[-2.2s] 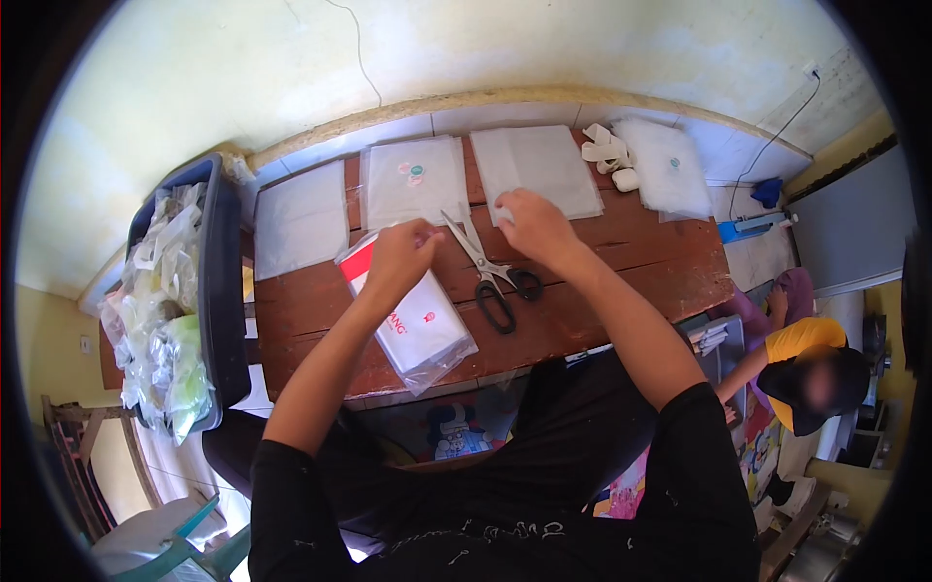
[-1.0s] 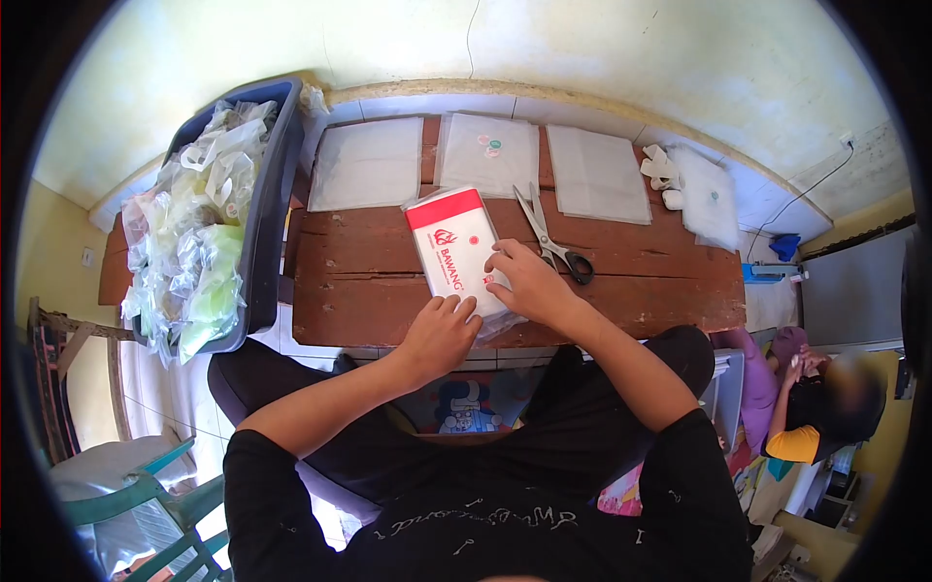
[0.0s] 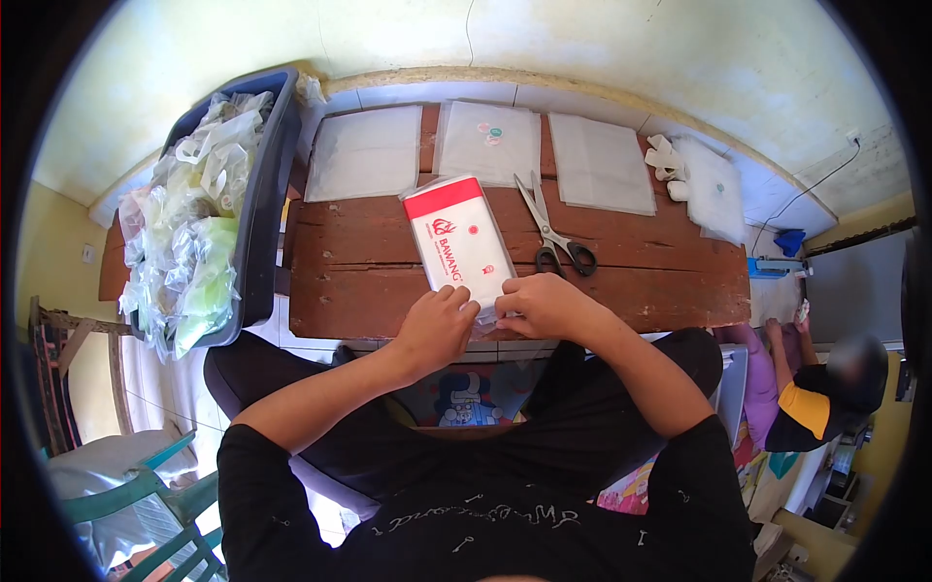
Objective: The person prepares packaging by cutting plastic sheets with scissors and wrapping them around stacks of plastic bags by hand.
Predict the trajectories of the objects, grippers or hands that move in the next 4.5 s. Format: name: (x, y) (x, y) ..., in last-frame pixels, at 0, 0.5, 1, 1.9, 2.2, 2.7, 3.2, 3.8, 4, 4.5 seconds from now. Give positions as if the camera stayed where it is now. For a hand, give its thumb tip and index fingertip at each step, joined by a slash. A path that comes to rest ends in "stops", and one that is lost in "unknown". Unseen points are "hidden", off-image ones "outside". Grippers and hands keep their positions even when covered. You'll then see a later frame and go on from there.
left hand: (468, 326)/(468, 315) (468, 306)/(462, 301) (470, 310)/(465, 303) (465, 299)/(459, 295) (466, 301)/(460, 295) (467, 301)/(462, 295) (472, 305)/(479, 272) (473, 306)/(486, 267) (469, 304)/(483, 264) (466, 310)/(479, 265)
right hand: (505, 327)/(509, 319) (496, 320)/(491, 301) (492, 314)/(488, 296) (492, 307)/(485, 298) (496, 302)/(485, 295) (489, 305)/(489, 297) (487, 309)/(489, 300) (487, 309)/(486, 297) (485, 310)/(485, 297) (483, 337)/(483, 324)

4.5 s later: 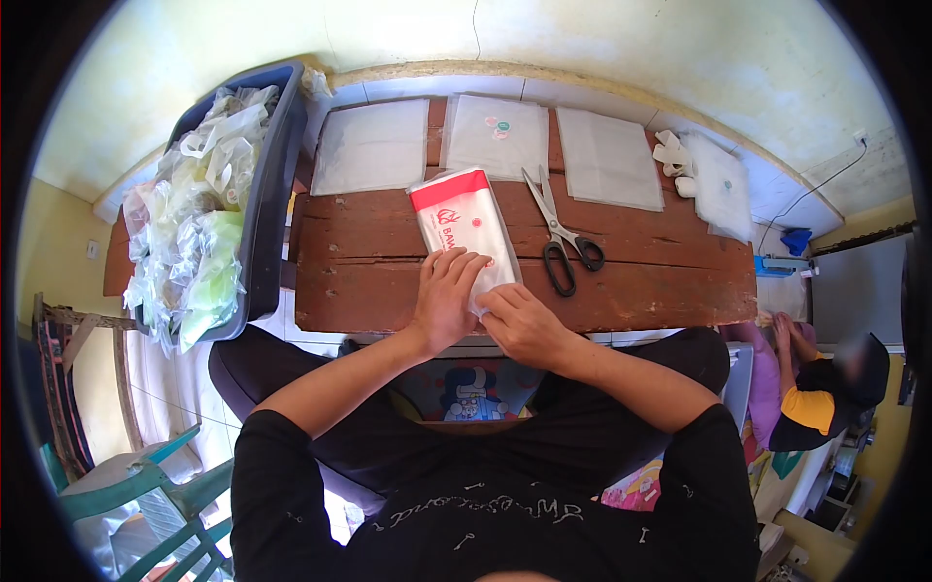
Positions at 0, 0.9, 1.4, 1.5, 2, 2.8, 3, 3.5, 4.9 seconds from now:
clear plastic sheet: (491, 295) (493, 296) (495, 291) (493, 291) (488, 295) (480, 274) (502, 258) (479, 245) (493, 256)
left hand: (473, 304)/(487, 259) (476, 305)/(487, 269) (473, 300)/(486, 264) (474, 297)/(485, 263) (465, 294)/(482, 267) (490, 317)/(487, 264) (485, 326)/(482, 243) (420, 238)/(420, 213) (445, 254)/(454, 256)
right hand: (490, 331)/(490, 319) (494, 335)/(496, 328) (515, 309)/(528, 308) (513, 300)/(527, 297) (495, 311)/(502, 301) (556, 200)/(576, 218) (575, 182)/(582, 204) (559, 215)/(538, 229) (551, 210)/(542, 220)

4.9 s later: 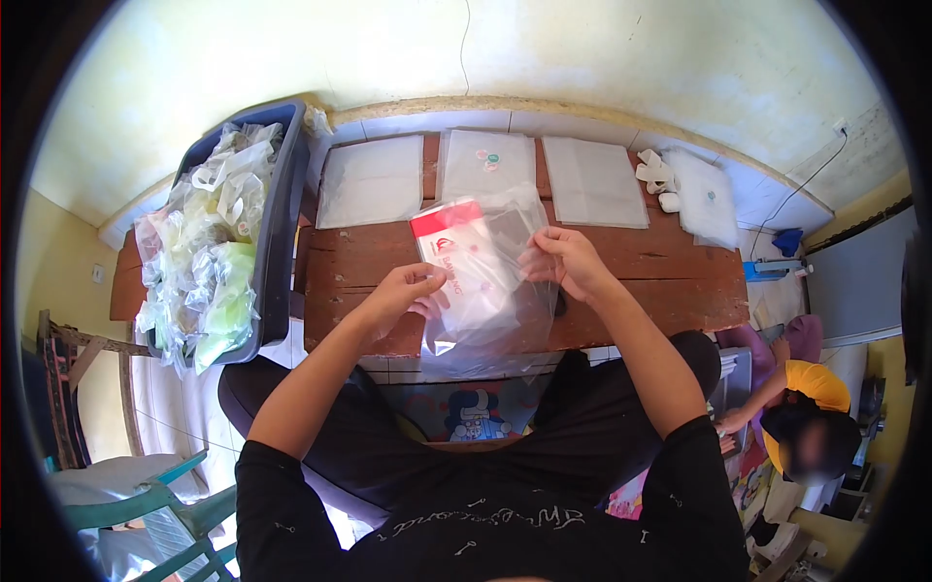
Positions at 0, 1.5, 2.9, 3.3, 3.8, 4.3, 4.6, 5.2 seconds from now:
clear plastic sheet: (488, 281) (473, 286) (490, 280) (517, 257) (528, 270) (510, 254) (508, 259) (510, 251)
left hand: (444, 280)/(451, 282) (420, 252)/(427, 252) (439, 264)/(446, 261) (448, 274)/(451, 274) (456, 304)/(457, 304) (417, 264)/(411, 254) (414, 259)/(405, 243) (426, 271)/(391, 229)
right hand: (539, 235)/(531, 245) (528, 242)/(520, 245) (551, 220)/(542, 218) (629, 181)/(616, 180) (626, 185)/(618, 182) (603, 212)/(603, 203) (611, 228)/(612, 217) (609, 231)/(611, 218)

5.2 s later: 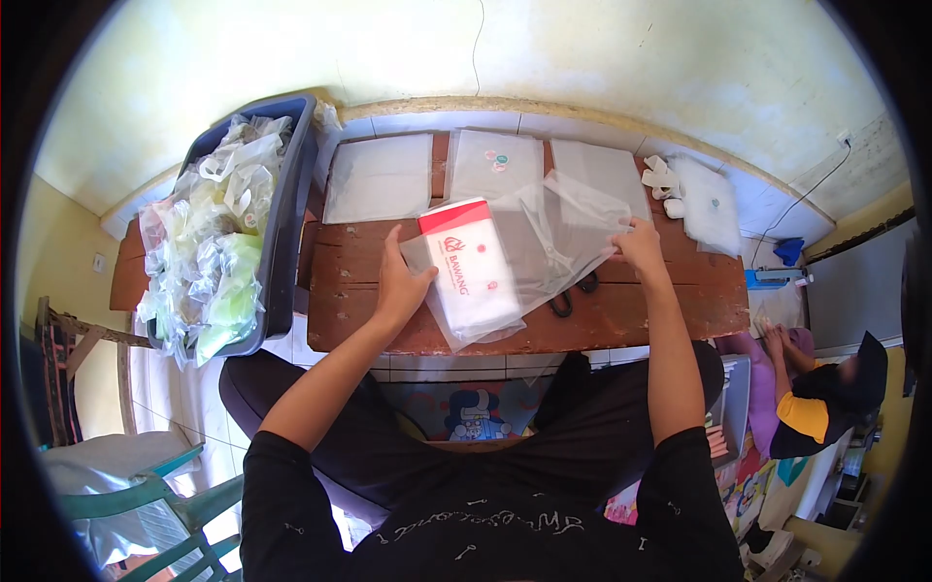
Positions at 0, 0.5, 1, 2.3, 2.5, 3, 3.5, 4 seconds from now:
clear plastic sheet: (517, 252) (514, 245) (474, 268) (466, 274) (465, 275) (465, 272) (471, 271) (461, 266)
left hand: (433, 269)/(400, 226) (510, 273)/(515, 243) (454, 273)/(445, 255) (424, 275)/(423, 275) (424, 273)/(427, 278) (423, 266)/(426, 273) (435, 275)/(433, 278) (430, 269)/(422, 264)
right hand: (615, 235)/(617, 222) (604, 205)/(600, 196) (490, 295)/(472, 273) (495, 330)/(489, 326) (498, 333)/(490, 327) (522, 272)/(530, 253) (517, 257)/(531, 235) (515, 248)/(521, 224)

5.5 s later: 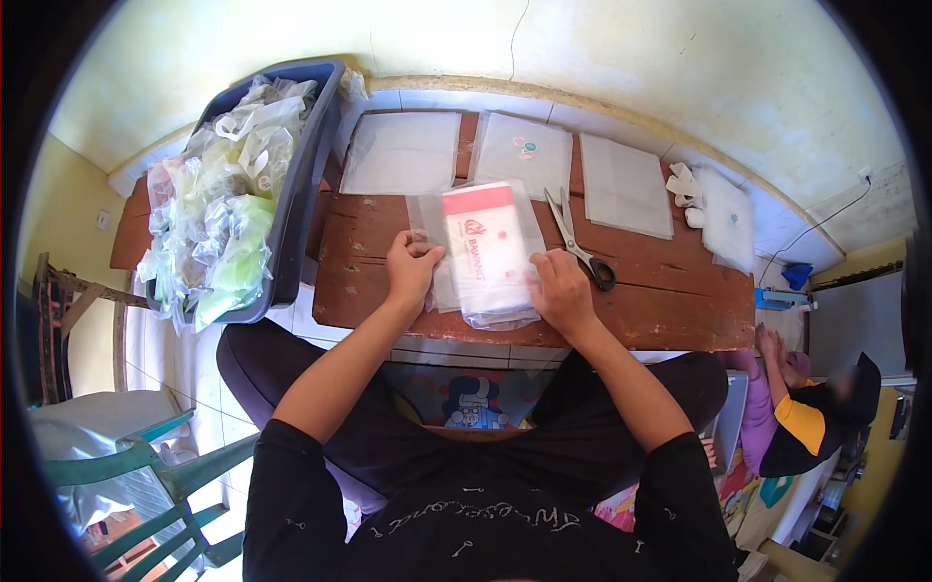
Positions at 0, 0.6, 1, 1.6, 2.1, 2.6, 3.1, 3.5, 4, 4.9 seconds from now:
left hand: (441, 250)/(426, 237) (441, 249)/(425, 234) (432, 235)/(433, 239) (432, 237)/(436, 244) (451, 286)/(443, 268) (448, 288)/(440, 270) (434, 247)/(436, 257) stops
right hand: (539, 272)/(536, 261) (543, 250)/(561, 232) (543, 269)/(550, 243) (543, 268)/(547, 244) (544, 267)/(548, 244) (544, 270)/(549, 246) (543, 271)/(545, 247) (544, 270)/(547, 247) (544, 269)/(547, 246) (567, 259)/(575, 235)

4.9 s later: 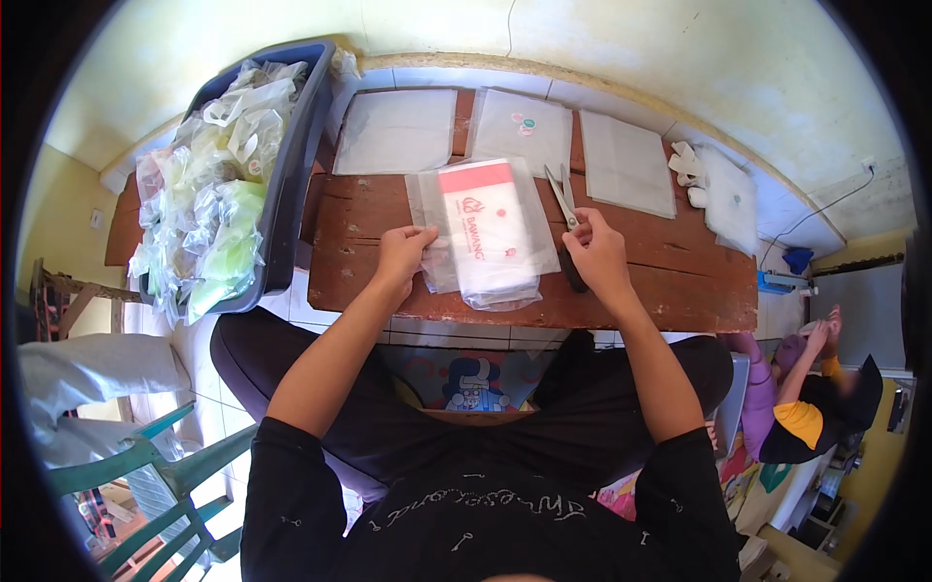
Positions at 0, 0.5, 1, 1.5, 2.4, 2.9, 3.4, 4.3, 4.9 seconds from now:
black-handled scissors: (574, 227) (575, 229) (581, 230) (586, 232) (586, 238) (602, 300) (588, 331) (586, 321) (583, 294)
left hand: (437, 228)/(439, 234) (434, 230)/(438, 237) (432, 226)/(436, 232) (427, 232)/(424, 248) unknown
right hand: (568, 237)/(577, 213) (583, 266)/(594, 241) (590, 261)/(595, 239) (592, 261)/(599, 239) (592, 262)/(601, 248) (601, 323)/(617, 305) (587, 357)/(604, 336) (586, 347)/(603, 327) (588, 316)/(603, 301)

